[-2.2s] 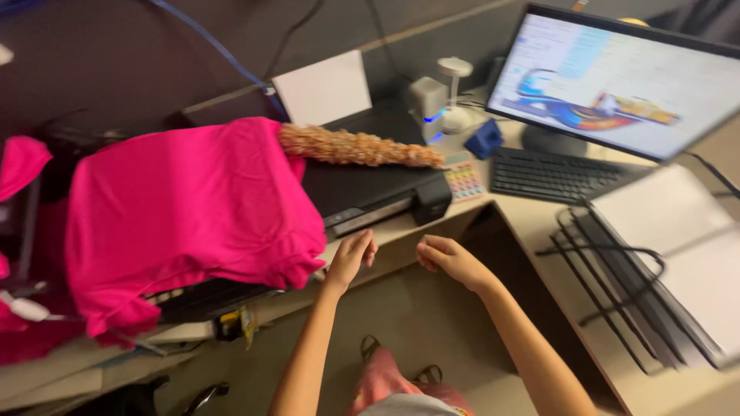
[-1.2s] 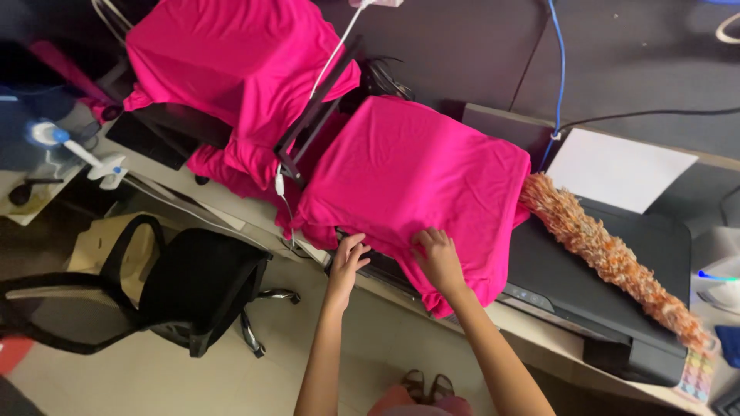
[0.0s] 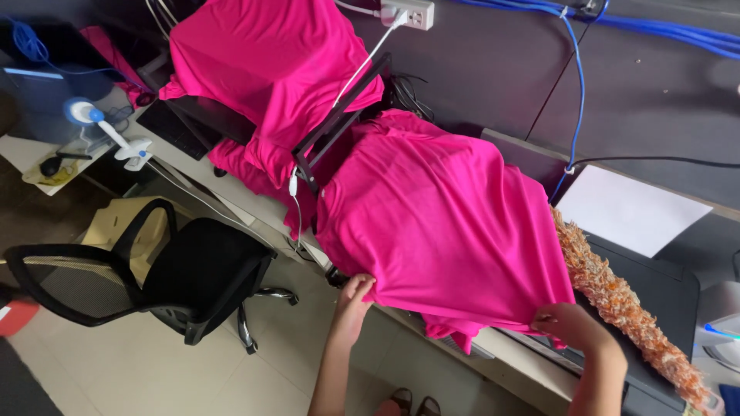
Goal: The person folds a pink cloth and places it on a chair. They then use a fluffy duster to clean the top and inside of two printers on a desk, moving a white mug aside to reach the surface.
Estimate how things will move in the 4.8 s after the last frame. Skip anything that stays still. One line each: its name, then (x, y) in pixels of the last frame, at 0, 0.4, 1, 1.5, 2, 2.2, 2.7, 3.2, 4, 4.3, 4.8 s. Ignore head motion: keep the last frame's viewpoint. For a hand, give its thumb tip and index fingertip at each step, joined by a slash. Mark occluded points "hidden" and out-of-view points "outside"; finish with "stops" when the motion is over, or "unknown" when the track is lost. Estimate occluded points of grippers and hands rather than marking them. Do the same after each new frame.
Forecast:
pink cloth: (445, 231) (435, 231) (423, 224) (425, 230) (427, 224) (429, 222) (427, 222) (434, 240) (306, 297) (222, 295) (146, 250)
left hand: (368, 284)/(370, 279) (367, 294)/(351, 263) (318, 290)/(303, 268) (313, 283)/(309, 270) (340, 295)/(337, 268) (329, 248)/(323, 243) (340, 239)/(328, 219) (426, 278)/(396, 214) (310, 283)/(298, 271) (238, 280)/(224, 271) (172, 244)/(151, 236)
right hand: (533, 327)/(530, 324) (457, 290)/(461, 262) (447, 270)/(436, 247) (487, 277)/(477, 253) (526, 263)/(516, 239) (509, 244)/(499, 219) (435, 221)/(448, 179) (417, 255)/(414, 226) (328, 264)/(313, 243) (269, 306)/(245, 262) (180, 264)/(166, 223)

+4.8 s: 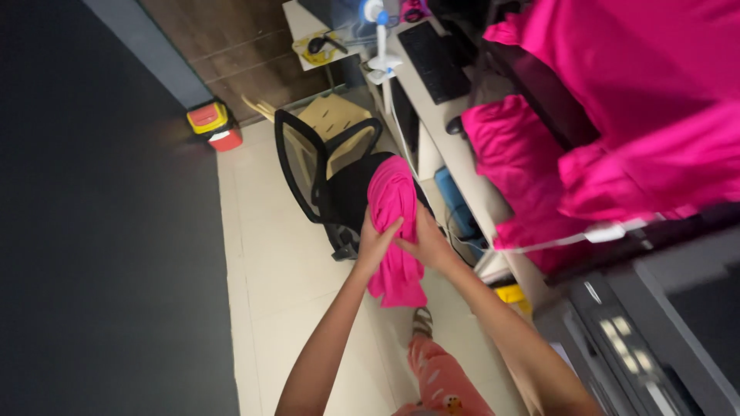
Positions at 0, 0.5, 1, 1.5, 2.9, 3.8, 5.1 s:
pink cloth: (394, 229) (384, 193) (396, 166) stops
pink cloth: (642, 104) (642, 104) (642, 104) (662, 82) (584, 95) (395, 184) (403, 170)
pink cloth: (523, 173) (523, 173) (523, 173) (523, 173) (523, 173) (523, 173) (509, 161)
left hand: (401, 219)/(384, 194) (379, 187)/(357, 169) (418, 142)/(419, 130) (565, 85)/(582, 72) (543, 39)/(556, 17) (394, 153)/(393, 143) (491, 203)/(504, 189)
right hand: (394, 242)/(409, 194) (381, 185)/(387, 153) (418, 140)/(419, 119) (642, 90)/(694, 57) (568, 73)/(572, 47) (409, 139)/(396, 126) (503, 210)/(518, 195)

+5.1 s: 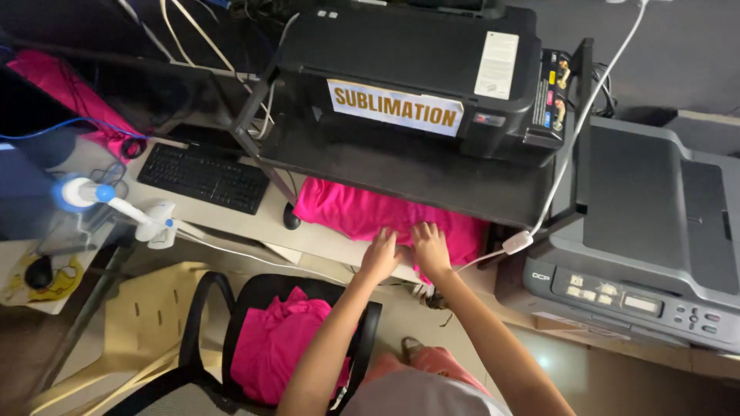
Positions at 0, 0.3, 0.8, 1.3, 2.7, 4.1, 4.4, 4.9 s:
pink cloth: (387, 220) (395, 211) (398, 179) (401, 185) (403, 221) (317, 303) (295, 341) (298, 356)
left hand: (399, 253)/(395, 230) (400, 242)/(398, 221) (401, 222)/(402, 204) (396, 219)/(403, 196) (402, 253)/(384, 217) (297, 331)/(283, 315) (278, 376)/(258, 348) (300, 375)/(285, 359)
right hand: (417, 249)/(414, 226) (413, 240)/(415, 219) (425, 207)/(421, 187) (408, 219)/(415, 203) (407, 256)/(411, 245) (315, 326)/(315, 303) (307, 347)/(294, 327) (307, 378)/(292, 353)

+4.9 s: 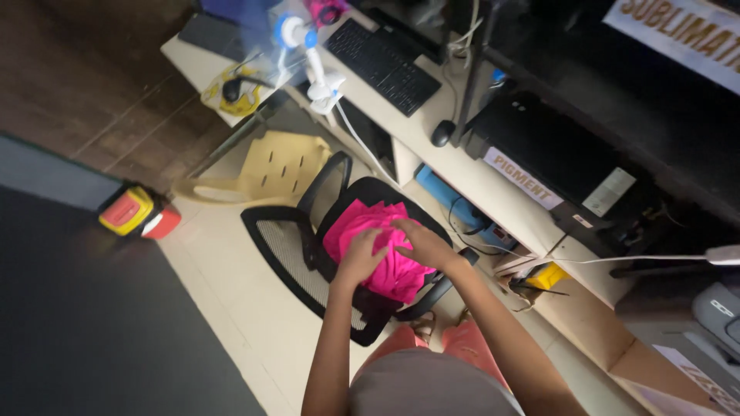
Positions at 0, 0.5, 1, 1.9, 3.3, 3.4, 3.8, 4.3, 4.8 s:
pink cloth: (379, 243) (395, 232) (395, 232) (395, 232) (395, 232) (395, 232) (395, 232) (395, 232) hidden
left hand: (387, 248)/(379, 229) (502, 266)/(514, 250) (728, 367)/outside outside outside outside outside outside outside
right hand: (397, 250)/(393, 222) (506, 270)/(518, 242) outside outside outside outside outside outside outside

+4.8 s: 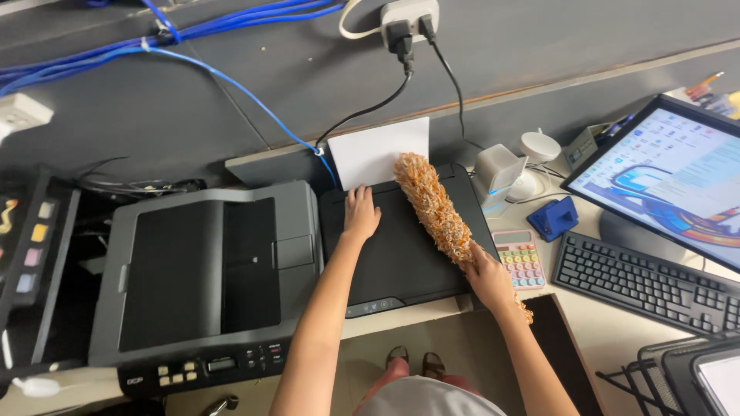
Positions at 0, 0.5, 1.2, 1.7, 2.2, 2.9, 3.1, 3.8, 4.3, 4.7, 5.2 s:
fluffy orange duster: (457, 235) (452, 236) (406, 205) (408, 201) (519, 222) (506, 242) (474, 246) (457, 250) (423, 252) (409, 239) (413, 235)
left hand: (378, 209)/(370, 188) (379, 211)/(373, 191) (375, 228)/(345, 209) (377, 223)/(346, 206) (401, 221)/(380, 196) (419, 221)/(411, 196) (418, 220)/(410, 196) (402, 239)/(387, 213) (376, 261)/(352, 237) (383, 283)/(355, 255) (382, 283)/(354, 260)
right hand: (466, 262)/(471, 240) (466, 262)/(469, 239) (413, 209)/(400, 200) (423, 203)/(410, 200) (522, 230)/(516, 219) (498, 263)/(500, 243) (478, 271)/(475, 245) (465, 276)/(460, 256) (443, 274)/(435, 251) (419, 258)/(414, 237) (428, 251)/(424, 238)

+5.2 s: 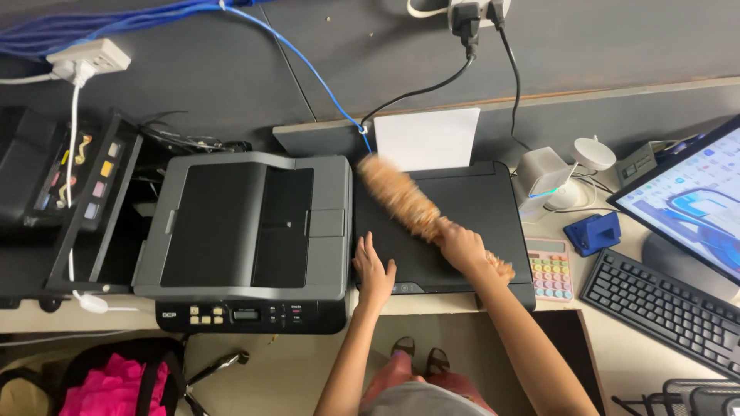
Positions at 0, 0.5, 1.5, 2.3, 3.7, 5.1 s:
fluffy orange duster: (430, 220) (431, 234) (458, 301) (489, 320) (396, 250) (462, 268)
left hand: (392, 260)/(368, 233) (392, 261)/(366, 237) (378, 306)/(355, 281) (379, 312)/(364, 279) (371, 273)/(358, 244) (430, 279)/(425, 252)
right hand: (442, 237)/(440, 223) (438, 254)/(436, 233) (467, 332)/(467, 319) (475, 351)/(490, 335) (405, 278)/(411, 267) (468, 303)/(474, 283)

